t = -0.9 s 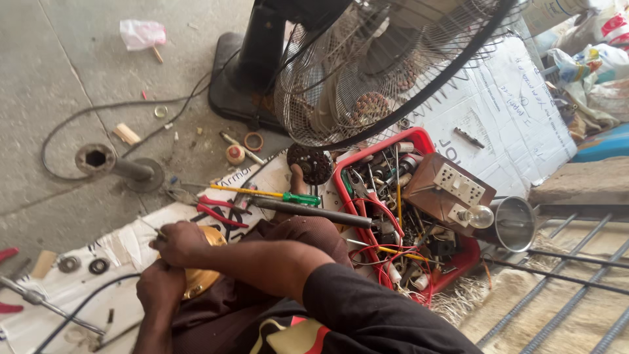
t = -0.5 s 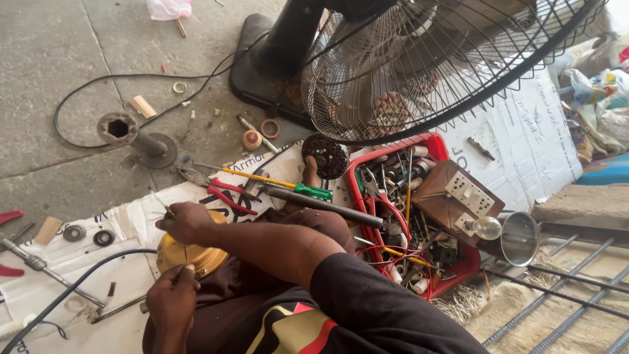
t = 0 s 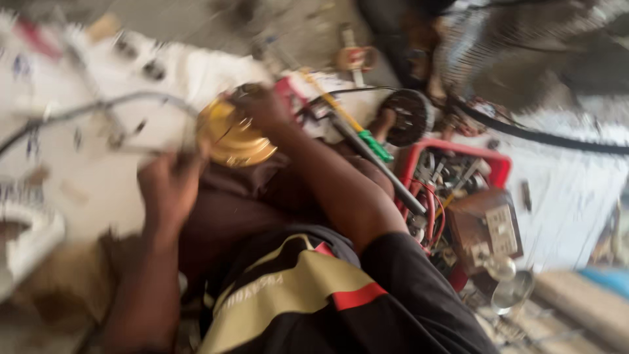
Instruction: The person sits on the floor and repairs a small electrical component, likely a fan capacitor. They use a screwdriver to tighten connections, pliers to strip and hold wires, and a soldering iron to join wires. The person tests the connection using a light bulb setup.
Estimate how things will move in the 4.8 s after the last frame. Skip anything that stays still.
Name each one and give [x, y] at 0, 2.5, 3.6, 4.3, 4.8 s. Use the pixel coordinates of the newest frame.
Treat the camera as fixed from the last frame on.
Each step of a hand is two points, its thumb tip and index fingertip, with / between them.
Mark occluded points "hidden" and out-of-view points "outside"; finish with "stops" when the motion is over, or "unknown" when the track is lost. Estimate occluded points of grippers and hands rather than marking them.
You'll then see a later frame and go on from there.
gold fan motor with wires: [236, 133] [219, 119] [221, 126] [221, 136] [220, 138]
small yellow-handled knife: hidden [224, 104] [235, 109] [237, 110] [229, 119]
left hand: [201, 153]/[198, 165] [218, 73]/[214, 74] [212, 86]/[212, 89] [223, 94]/[210, 101] [220, 98]/[208, 99]
right hand: [231, 102]/[230, 96] [226, 112]/[237, 108] [243, 116]/[240, 103] [246, 118]/[240, 102] [236, 121]/[236, 122]

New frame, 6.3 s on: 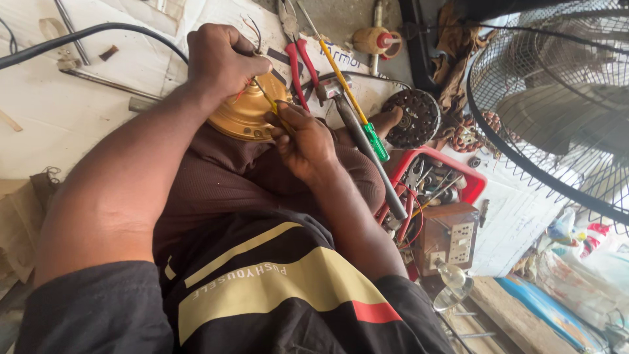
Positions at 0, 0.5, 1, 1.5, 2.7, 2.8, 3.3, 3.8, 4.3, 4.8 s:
gold fan motor with wires: [249, 103] [251, 107] [268, 104] [264, 118] [247, 122] [245, 121] [261, 122] [263, 117] [245, 88] [249, 84]
small yellow-handled knife: [272, 104] [278, 92] [282, 108] [284, 121] hidden hidden hidden hidden [259, 159] [265, 101]
left hand: [270, 63]/[251, 58] [267, 72]/[252, 60] [271, 76]/[271, 64] [264, 89]/[263, 84] [246, 88]/[247, 82] [246, 92]/[249, 81] [257, 94]/[256, 92] [252, 115]/[251, 107] [246, 57]/[249, 51] [268, 69]/[255, 59]
right hand: [285, 106]/[277, 106] [288, 107]/[286, 93] [290, 127]/[292, 111] [281, 128]/[281, 118] [271, 122]/[259, 102] [271, 123]/[257, 104] [266, 124]/[255, 107] [272, 136]/[261, 117] [278, 172]/[266, 154] [268, 118]/[267, 103]

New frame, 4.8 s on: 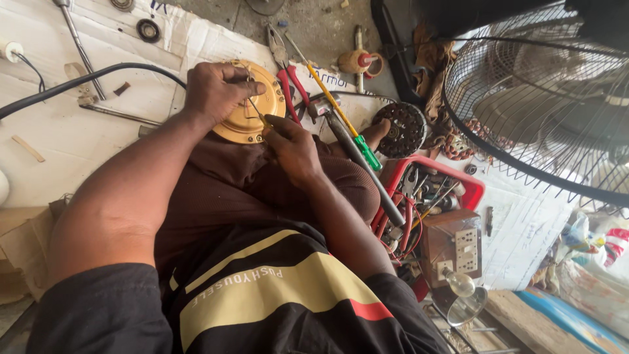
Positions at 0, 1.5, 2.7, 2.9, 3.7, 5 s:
gold fan motor with wires: [246, 102] [250, 101] [249, 100] [250, 103] [247, 103] [259, 106]
small yellow-handled knife: [261, 116] [259, 104] [256, 113] [259, 111] hidden [307, 99]
left hand: [262, 87]/[250, 80] [257, 84]/[242, 86] [262, 85]/[246, 83] [260, 87]/[244, 83] [260, 87]/[241, 77] [247, 95]/[232, 89]
right hand: [265, 131]/[264, 119] [267, 115]/[266, 106] [262, 123]/[259, 116] [265, 122]/[264, 115] [274, 122]/[271, 113] [297, 106]/[307, 102]

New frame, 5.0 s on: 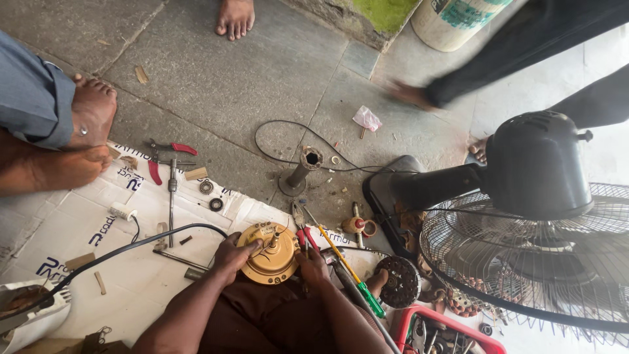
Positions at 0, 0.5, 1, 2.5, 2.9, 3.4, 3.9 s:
gold fan motor with wires: [268, 253] [271, 268] [273, 269] [255, 271] [257, 272] stops
small yellow-handled knife: [306, 248] hidden hidden [269, 254] [271, 254] [276, 254] [275, 256]
left hand: [261, 243]/[250, 241] [263, 251]/[259, 254] [265, 250]/[261, 254] [272, 238]/[265, 230] [274, 240]/[262, 234] [273, 243]/[262, 239] [273, 244]/[256, 239]
right hand: [298, 253]/[306, 251] [300, 268]/[299, 270] [300, 269]/[299, 273] [276, 263]/[275, 259] [275, 259]/[274, 263] [280, 260]/[279, 251] [278, 263]/[277, 257]

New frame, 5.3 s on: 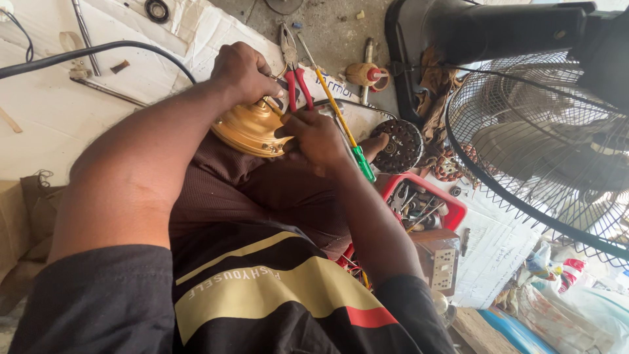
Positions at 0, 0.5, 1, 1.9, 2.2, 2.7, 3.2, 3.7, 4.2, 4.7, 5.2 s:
gold fan motor with wires: [252, 125] [252, 119] [248, 128] [248, 124] [252, 126] [259, 130] [264, 133] [270, 122] [277, 127] [270, 122] [258, 120]
small yellow-handled knife: [278, 111] hidden hidden hidden hidden hidden hidden [286, 166] [297, 76] [290, 77] [288, 78]
left hand: [278, 92]/[264, 79] [263, 90]/[267, 86] [261, 97]/[263, 93] [259, 87]/[261, 90] [261, 92]/[262, 93] [261, 105]/[264, 97] [281, 105]/[278, 104] [284, 112]/[280, 105] [280, 113]/[265, 102] [274, 114]/[278, 108] [261, 148]/[263, 155]
right hand: [285, 121]/[279, 123] [285, 119]/[282, 115] [280, 130]/[274, 112] [277, 126]/[274, 119] [278, 131]/[273, 120] [281, 140]/[274, 124] [283, 138]/[272, 123] [305, 180]/[286, 161] [282, 88]/[285, 90] [280, 85]/[286, 85] [269, 81]/[274, 77]

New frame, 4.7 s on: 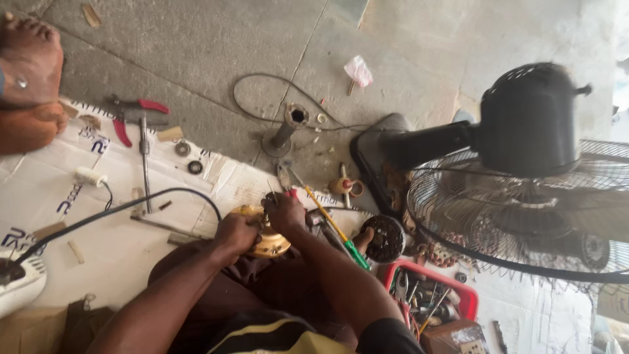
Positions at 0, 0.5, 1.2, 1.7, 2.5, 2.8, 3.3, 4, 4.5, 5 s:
gold fan motor with wires: [261, 232] [251, 231] [256, 226] [256, 222] [256, 204] [256, 204] [251, 211] stops
small yellow-handled knife: [273, 196] [270, 196] [275, 188] [279, 181] [331, 215] [307, 196] [271, 187] stops
small clear tape roll: [138, 196] [138, 196] [138, 196] [138, 196] [140, 195] [135, 219] [192, 233] [242, 226] [244, 209] [247, 205]
left hand: [262, 223]/[265, 219] [251, 247]/[253, 253] [218, 265]/[220, 267] [232, 258]/[230, 253] [142, 212]/[131, 215] [129, 234]/[123, 229] [186, 257]/[181, 244] [261, 228]/[252, 215] [257, 216]/[246, 203] [258, 215]/[252, 200]
right hand: [266, 202]/[272, 202] [256, 199]/[260, 197] [261, 197]/[262, 191] [255, 191]/[275, 191] [315, 212]/[316, 211] [290, 199]/[289, 199] [253, 201]/[261, 195] [252, 207]/[263, 199] [251, 206]/[262, 200] [256, 202]/[262, 200]

